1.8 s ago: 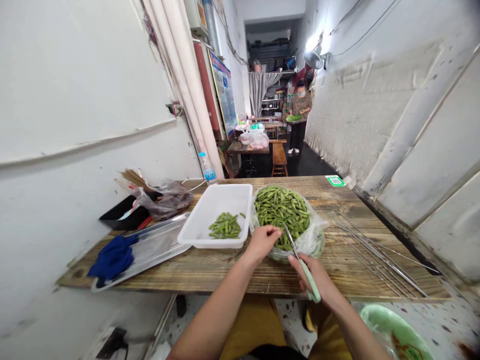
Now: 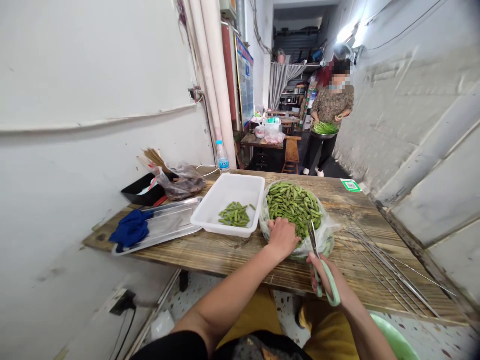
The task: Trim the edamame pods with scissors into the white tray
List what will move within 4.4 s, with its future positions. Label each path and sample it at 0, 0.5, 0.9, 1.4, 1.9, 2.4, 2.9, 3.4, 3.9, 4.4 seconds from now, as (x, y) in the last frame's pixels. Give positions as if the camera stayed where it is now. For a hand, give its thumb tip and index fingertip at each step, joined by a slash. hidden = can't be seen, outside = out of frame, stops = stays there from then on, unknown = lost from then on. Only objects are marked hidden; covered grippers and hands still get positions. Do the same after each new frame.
scissors with pale green handles: (319, 263) (316, 264) (311, 260) (308, 258) (313, 257) (309, 258) (314, 261) (320, 261) (313, 261) (311, 259)
green edamame pod: hidden (295, 229) (295, 229) (296, 233) (291, 230) (294, 239) (260, 203) hidden hidden hidden
left hand: (301, 238)/(297, 234) (299, 231)/(300, 227) (299, 222)/(288, 223) (298, 227)/(291, 227) (294, 227)/(292, 222) (297, 235)/(295, 232) (263, 208)/(264, 200) (299, 240)/(300, 237) (299, 232)/(302, 235) (299, 233)/(301, 236)
right hand: (309, 253)/(308, 265) (305, 255)/(306, 267) (301, 251)/(300, 262) (295, 247)/(299, 259) (300, 252)/(302, 260) (295, 250)/(298, 262) (304, 251)/(302, 259) (311, 252)/(309, 260) (303, 254)/(303, 265) (299, 252)/(303, 265)

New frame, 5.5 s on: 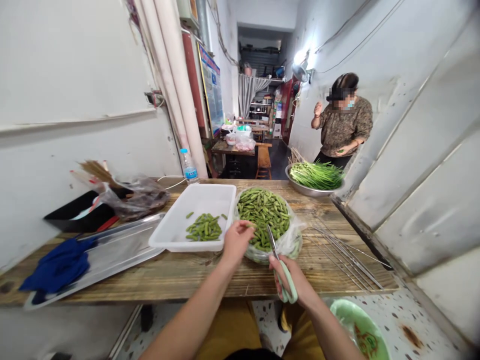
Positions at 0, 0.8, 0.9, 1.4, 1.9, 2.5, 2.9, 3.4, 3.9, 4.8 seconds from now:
scissors with pale green handles: (278, 262) (289, 265) (289, 266) (286, 263) (283, 264) (283, 265) (283, 264) (281, 268) (282, 266) (281, 264)
green edamame pod: hidden hidden hidden (257, 229) (265, 237) (258, 223) hidden hidden hidden hidden
left hand: (252, 226)/(249, 224) (252, 242)/(254, 244) (252, 242)/(255, 244) (259, 230)/(261, 230) (266, 234)/(267, 231) (258, 226)/(261, 219) (265, 244)/(265, 244) (265, 233)/(265, 235) (267, 239)/(268, 239) (255, 228)/(253, 228)
right hand: (270, 254)/(271, 267) (283, 257)/(279, 268) (282, 257)/(278, 269) (279, 255)/(275, 266) (275, 256)/(272, 266) (275, 257)/(273, 265) (276, 256)/(274, 265) (272, 260)/(272, 271) (270, 259)/(273, 271) (272, 254)/(273, 268)

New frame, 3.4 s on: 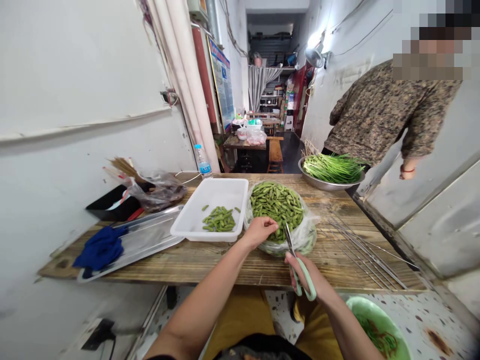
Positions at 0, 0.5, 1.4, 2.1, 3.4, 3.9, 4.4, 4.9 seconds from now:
scissors with pale green handles: (295, 261) (295, 259) (295, 257) (299, 257) (297, 256) (296, 257) (295, 254) (298, 251)
left hand: (278, 226)/(278, 229) (281, 232)/(281, 232) (269, 221)/(267, 221) (277, 228)/(275, 226) (284, 230)/(285, 232) (279, 217)/(271, 219) (278, 219)/(268, 225) (285, 222)/(273, 228)
right hand: (286, 253)/(285, 264) (283, 252)/(287, 263) (286, 247)/(287, 260) (295, 248)/(287, 258) (284, 252)/(287, 259) (293, 248)/(285, 257) (289, 246)/(283, 256) (292, 242)/(287, 253)

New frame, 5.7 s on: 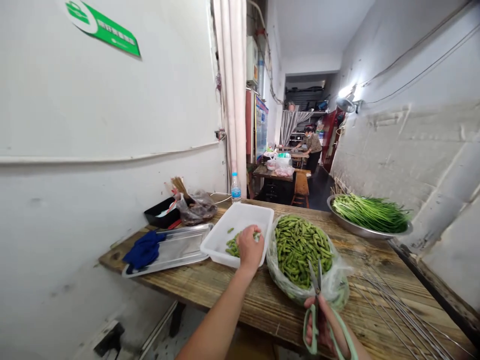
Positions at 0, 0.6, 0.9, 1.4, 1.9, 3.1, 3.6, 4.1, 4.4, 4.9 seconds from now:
green edamame pod: hidden hidden hidden (302, 266) (304, 268) (309, 271) (291, 262) hidden hidden hidden
left hand: (261, 236)/(262, 233) (300, 266)/(303, 261) (297, 260)/(298, 262) (301, 262)/(300, 267) (304, 266)/(301, 271) (313, 271)/(307, 266) (292, 260)/(292, 259) (300, 276)/(302, 276) (303, 266)/(303, 267) (306, 271)/(304, 275)
right hand: (319, 293)/(306, 304) (322, 293)/(312, 306) (319, 293)/(311, 306) (312, 288)/(305, 301) (306, 288)/(307, 303) (312, 294)/(313, 309) (306, 297)/(309, 311) (326, 299)/(314, 308) (317, 297)/(313, 308) (306, 296)/(309, 308)

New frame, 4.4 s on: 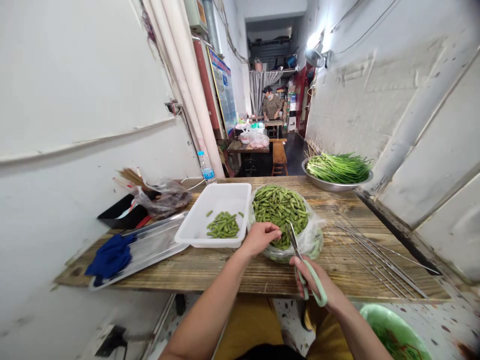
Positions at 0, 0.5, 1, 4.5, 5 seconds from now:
scissors with pale green handles: (301, 263) (296, 262) (296, 261) (368, 300) (355, 290)
green edamame pod: (281, 233) (280, 238) (269, 231) hidden hidden
left hand: (280, 232)/(281, 233) (282, 237)/(282, 241) (275, 222)/(270, 223) (257, 219)/(260, 220) (269, 226)/(275, 225)
right hand: (294, 257)/(292, 266) (284, 259)/(288, 267) (292, 254)/(286, 264) (361, 299)/(346, 295) (349, 289)/(336, 288)

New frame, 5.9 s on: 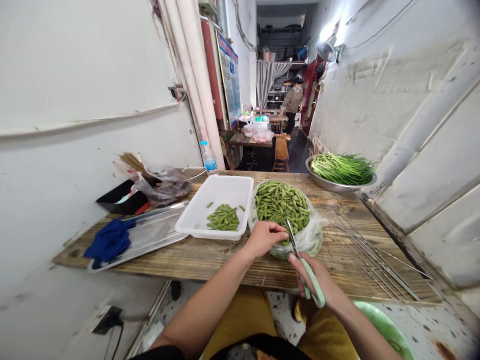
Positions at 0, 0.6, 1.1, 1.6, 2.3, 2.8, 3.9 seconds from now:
green edamame pod: (287, 236) (277, 230) (283, 238) hidden hidden hidden hidden
green edamame pod: hidden hidden hidden hidden (284, 231) (283, 233) (289, 242)
left hand: (289, 236)/(287, 234) (282, 225)/(277, 225) (285, 231)/(280, 235) (262, 217)/(264, 217) (285, 231)/(287, 231) (283, 235)/(286, 235) (289, 231)/(278, 237)
right hand: (289, 257)/(291, 268) (289, 249)/(285, 260) (282, 249)/(282, 261) (293, 253)/(283, 264) (289, 253)/(291, 264) (289, 251)/(288, 265) (292, 250)/(286, 261)

